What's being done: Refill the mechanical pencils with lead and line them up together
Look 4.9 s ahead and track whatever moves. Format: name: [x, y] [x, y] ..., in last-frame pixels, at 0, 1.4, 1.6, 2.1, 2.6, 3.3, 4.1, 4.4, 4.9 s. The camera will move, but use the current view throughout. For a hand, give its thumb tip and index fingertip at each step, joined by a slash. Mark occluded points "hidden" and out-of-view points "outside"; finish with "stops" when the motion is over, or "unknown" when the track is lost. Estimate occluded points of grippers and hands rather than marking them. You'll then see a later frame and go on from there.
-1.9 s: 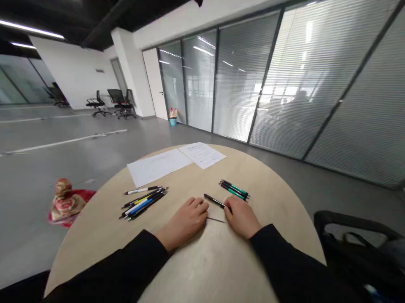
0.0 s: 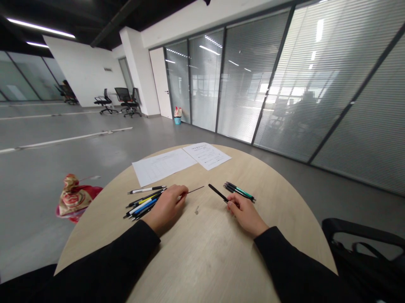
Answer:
black mechanical pencil: [219, 194] [212, 203] [212, 202] [212, 203] [212, 204] [212, 205] [214, 201] [216, 198] [216, 199]
thin lead refill: [196, 189] [197, 200] [196, 200] [196, 200] hidden hidden hidden hidden hidden
left hand: [185, 196]/[187, 199] [194, 202]/[197, 202] [194, 203]/[198, 200] [192, 200]/[194, 203] [196, 202]/[196, 207] [196, 202]/[196, 209] [193, 201]/[195, 200] [197, 209]/[202, 210] [192, 205]/[191, 213]
right hand: [229, 203]/[227, 203] [227, 207]/[224, 209] [228, 207]/[224, 209] [227, 207]/[224, 209] [227, 207]/[223, 209] [226, 209]/[222, 210] [227, 207]/[222, 207] stops

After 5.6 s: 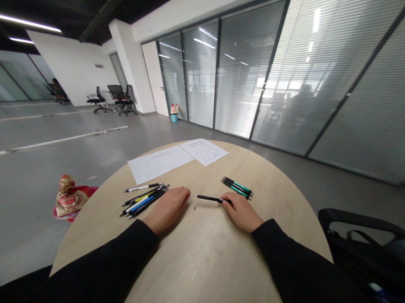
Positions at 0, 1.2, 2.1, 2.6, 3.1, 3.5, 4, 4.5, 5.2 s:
small metal pencil tip: [195, 208] [195, 208] [195, 208] [195, 208] [195, 208] [193, 205] [191, 200] stops
left hand: [186, 198]/[188, 202] [190, 197]/[192, 201] [192, 198]/[192, 201] [194, 201]/[195, 201] [193, 205]/[198, 206] [195, 207]/[197, 214] [191, 196]/[188, 204] [190, 191]/[180, 203] [193, 192]/[184, 209]

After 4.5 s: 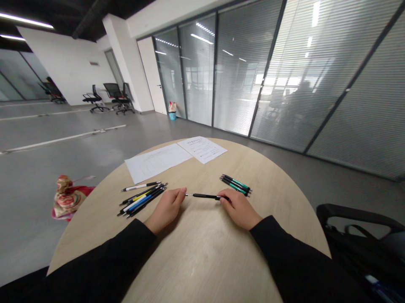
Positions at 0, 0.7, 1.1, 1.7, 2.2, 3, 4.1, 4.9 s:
left hand: [187, 189]/[178, 202] [191, 190]/[182, 208] [192, 191]/[183, 208] [195, 196]/[189, 203] [197, 203]/[192, 201] [196, 198]/[194, 192] [196, 200]/[192, 198] [195, 201]/[191, 201]

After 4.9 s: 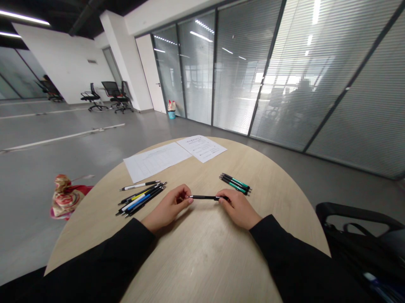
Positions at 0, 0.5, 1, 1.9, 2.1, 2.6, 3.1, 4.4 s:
black mechanical pencil: [205, 197] [205, 198] [205, 198] [202, 198] [199, 200] [195, 207] stops
left hand: [194, 200]/[190, 201] [195, 195]/[187, 210] [195, 197]/[189, 206] [190, 190]/[187, 196] [187, 187]/[186, 193] [197, 196]/[196, 201] [199, 198]/[195, 205] [199, 197]/[193, 208]
right hand: [220, 200]/[216, 200] [220, 200]/[216, 199] [220, 200]/[216, 200] [215, 208]/[208, 203] [212, 214]/[200, 204] [197, 243]/[195, 233] [196, 240]/[196, 234] [196, 239]/[198, 234]

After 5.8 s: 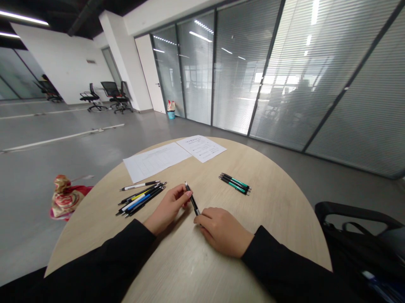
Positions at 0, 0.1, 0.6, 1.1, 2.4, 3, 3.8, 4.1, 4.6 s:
black mechanical pencil: [194, 204] [194, 203] [204, 202] [227, 191] stops
left hand: [194, 193]/[190, 199] [193, 192]/[190, 192] [191, 194]/[190, 195] [191, 195]/[190, 198] [194, 200]/[193, 203] [194, 200]/[193, 204] stops
right hand: [202, 228]/[198, 228] [204, 225]/[197, 224] [221, 207]/[216, 206] [242, 195]/[242, 196] [244, 193]/[246, 196] [244, 192]/[246, 195] [257, 187]/[256, 189] [258, 190]/[257, 194] [255, 190]/[256, 195]

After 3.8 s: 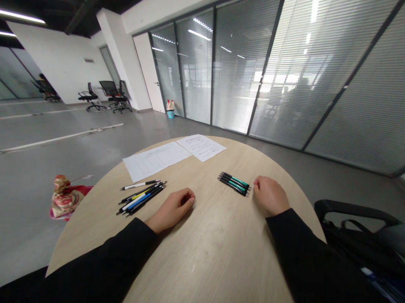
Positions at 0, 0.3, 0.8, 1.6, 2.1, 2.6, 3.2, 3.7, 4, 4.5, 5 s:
white pencil with black grip: [132, 205] [132, 205] [132, 205] [132, 205] [127, 204] [123, 203] [191, 198] [199, 195] [202, 194] [202, 191] [202, 189]
left hand: [195, 200]/[194, 204] [195, 199]/[194, 204] [196, 201]/[195, 205] [176, 193]/[177, 196] [155, 186]/[154, 188] [155, 182]/[159, 182] [183, 182]/[182, 182] [187, 194]/[185, 194] [189, 199]/[190, 200] [187, 195]/[187, 196] [185, 192]/[185, 193]
right hand: [257, 185]/[256, 187] [258, 188]/[256, 193] [255, 189]/[255, 193] [235, 200]/[235, 204] [226, 209]/[225, 211] [224, 209]/[223, 212] [195, 209]/[191, 204] [213, 198]/[209, 197] [217, 194]/[215, 193] [220, 192]/[216, 191] [222, 188]/[218, 187]

